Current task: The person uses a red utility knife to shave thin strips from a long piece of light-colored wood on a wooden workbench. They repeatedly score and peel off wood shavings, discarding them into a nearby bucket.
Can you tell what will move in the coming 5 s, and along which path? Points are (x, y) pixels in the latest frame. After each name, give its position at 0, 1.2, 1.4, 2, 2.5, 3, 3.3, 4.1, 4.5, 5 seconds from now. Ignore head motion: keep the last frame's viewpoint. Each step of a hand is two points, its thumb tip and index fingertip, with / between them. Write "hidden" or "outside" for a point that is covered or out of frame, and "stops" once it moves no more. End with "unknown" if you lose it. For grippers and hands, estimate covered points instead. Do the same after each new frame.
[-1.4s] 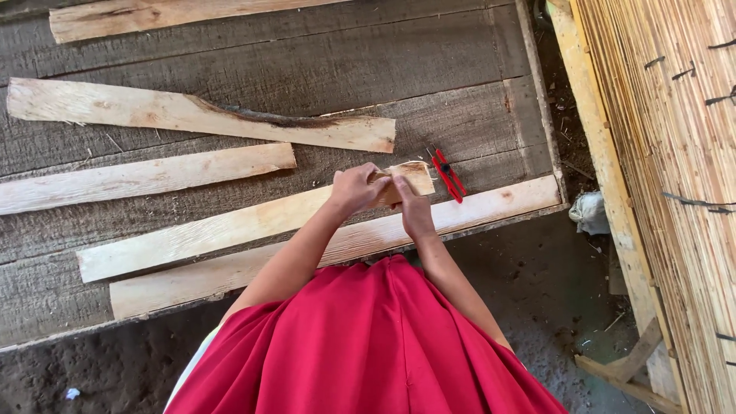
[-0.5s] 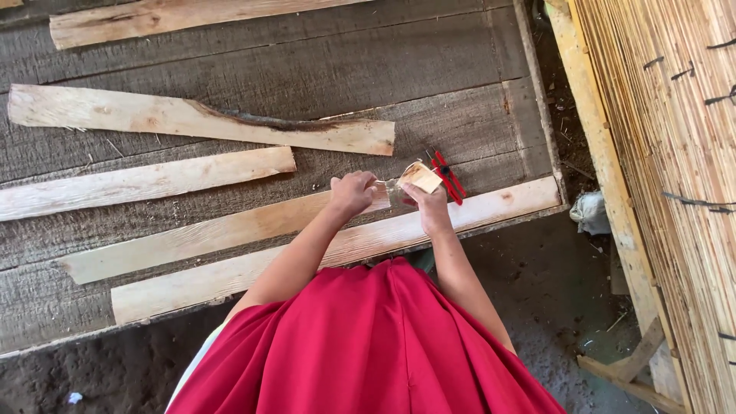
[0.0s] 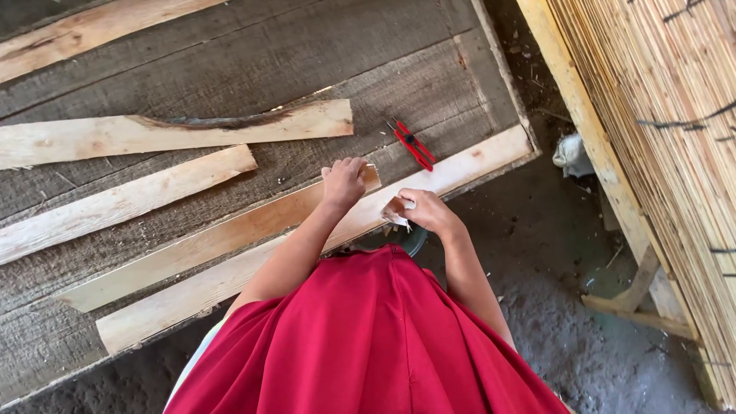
long pale wood strip: (228, 238) (231, 236) (217, 244) (221, 238) (221, 235) (236, 219) (264, 199) (355, 92) (336, 75) (365, 84)
red utility knife: (413, 145) (401, 133) (398, 134) (376, 147) (388, 155) (410, 140) (441, 136) (391, 112) (377, 137) (394, 161)
left hand: (364, 174)/(366, 165) (335, 200)/(318, 154) (337, 194)/(317, 153) (336, 185)/(316, 152) (335, 185)/(315, 152) (350, 185)/(337, 138) (334, 182)/(319, 138) (339, 139)/(331, 110) (325, 104)/(322, 92) (360, 150)/(353, 123)
right hand: (396, 214)/(399, 207) (409, 151)/(410, 129) (401, 149)/(403, 137) (391, 161)/(378, 141) (399, 168)/(389, 156) (395, 140)/(399, 135) (427, 126)/(431, 124) (359, 123)/(371, 120) (348, 160)/(372, 140) (382, 179)/(404, 154)

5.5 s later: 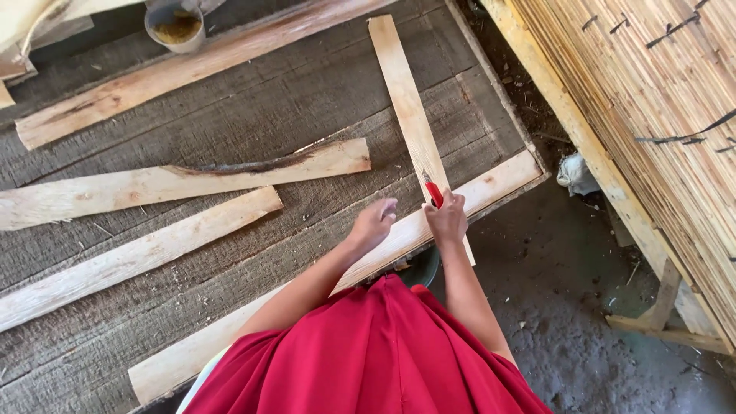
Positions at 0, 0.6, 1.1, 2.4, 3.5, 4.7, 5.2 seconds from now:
long pale wood strip: (417, 136) (429, 136) (441, 138) (470, 114) (470, 112) (478, 109) (472, 106)
red utility knife: (434, 193) (469, 194) (492, 214) (511, 184) (507, 134) (502, 150) (517, 155)
left hand: (394, 218)/(397, 202) (439, 227)/(433, 211) (465, 227)/(450, 211) (506, 190)/(473, 178) (509, 181)/(477, 181) (515, 183)/(509, 178) (509, 178)/(499, 174)
right hand: (426, 206)/(443, 193) (466, 207)/(476, 199) (484, 231)/(485, 225) (512, 193)/(510, 190) (511, 144)/(506, 139) (506, 158)/(503, 152) (531, 156)/(507, 156)

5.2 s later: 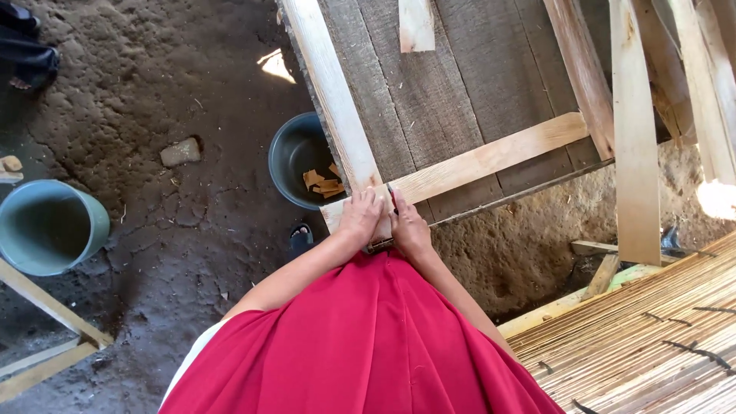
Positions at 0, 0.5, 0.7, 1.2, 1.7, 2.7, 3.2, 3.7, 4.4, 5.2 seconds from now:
red utility knife: (394, 200) (392, 200) (393, 201) (393, 202) (391, 202) (397, 219) (404, 219) (393, 200) (394, 207) (400, 221)
right hand: (391, 213)/(395, 191) (389, 213)/(394, 191) (389, 213)/(394, 191) (389, 214)/(394, 192) (392, 215)/(393, 192) (398, 236)/(402, 211) (404, 235)/(409, 209) (392, 215)/(394, 193) (396, 222)/(398, 200) (404, 241)/(403, 215)

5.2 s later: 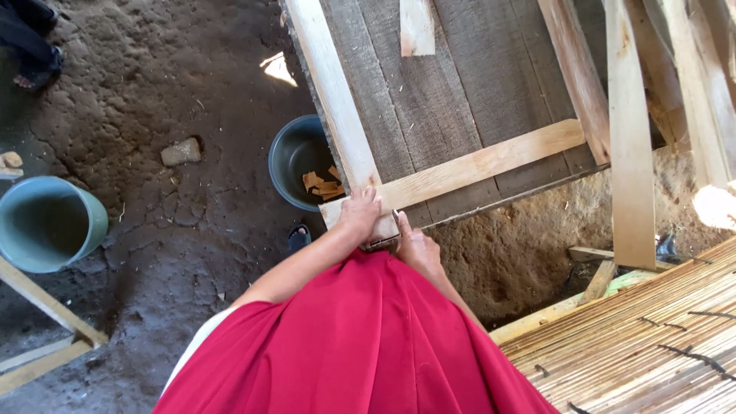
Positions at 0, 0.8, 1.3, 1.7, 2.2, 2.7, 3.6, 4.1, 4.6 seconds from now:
red utility knife: (398, 221) (402, 227) (391, 201) (391, 201) (394, 214) (398, 222) (390, 198) (392, 209) (412, 222)
right hand: (402, 240)/(401, 215) (402, 242)/(404, 220) (389, 215)/(392, 193) (391, 214)/(393, 193) (396, 233)/(397, 209) (400, 240)/(399, 218) (390, 213)/(393, 193) (394, 226)/(395, 205) (406, 238)/(413, 216)

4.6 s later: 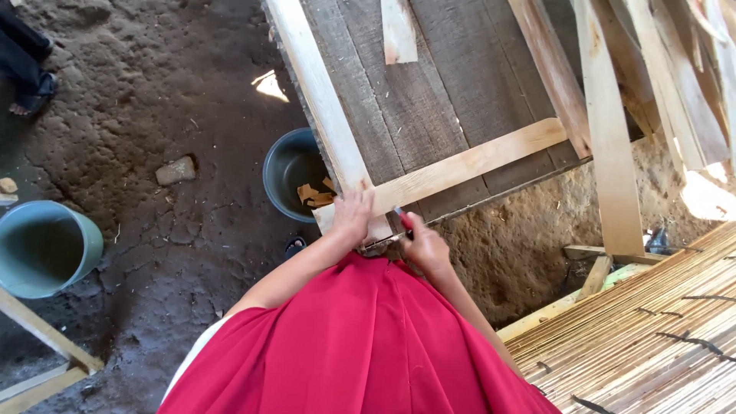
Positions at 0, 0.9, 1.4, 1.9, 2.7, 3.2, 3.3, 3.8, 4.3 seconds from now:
long pale wood strip: (442, 175) (431, 129) (412, 135) (468, 88) (449, 108) (404, 86) (404, 80) (432, 53) (434, 86)
red utility knife: (406, 222) (404, 160) (410, 157) (404, 146) (411, 125) (409, 136) (410, 141) (407, 131) (418, 131)
left hand: (363, 214)/(371, 194) (322, 147)/(311, 170) (325, 137)/(316, 162) (334, 162)/(325, 168) (342, 172)/(345, 146) (349, 166)/(351, 150) (345, 159)/(347, 150) (344, 153)/(356, 130) (350, 165)/(335, 118)
right hand: (401, 238)/(407, 216) (381, 156)/(390, 148) (380, 154)/(392, 144) (381, 147)/(384, 141) (393, 127)/(400, 120) (396, 131)/(398, 125) (390, 143)/(397, 143) (386, 121)/(395, 113) (400, 117)/(408, 126)

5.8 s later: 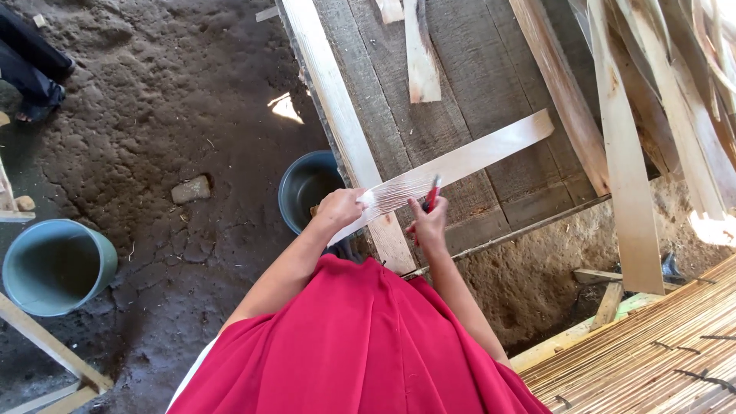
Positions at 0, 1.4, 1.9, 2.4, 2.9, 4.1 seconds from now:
red utility knife: (429, 201) (377, 206) (376, 208) (383, 221) (383, 216) (389, 226)
right hand: (411, 198)/(428, 200) (375, 217)/(377, 198) (375, 218)/(377, 198) (382, 233)/(384, 213) (383, 229)/(384, 206) (391, 248)/(388, 219)

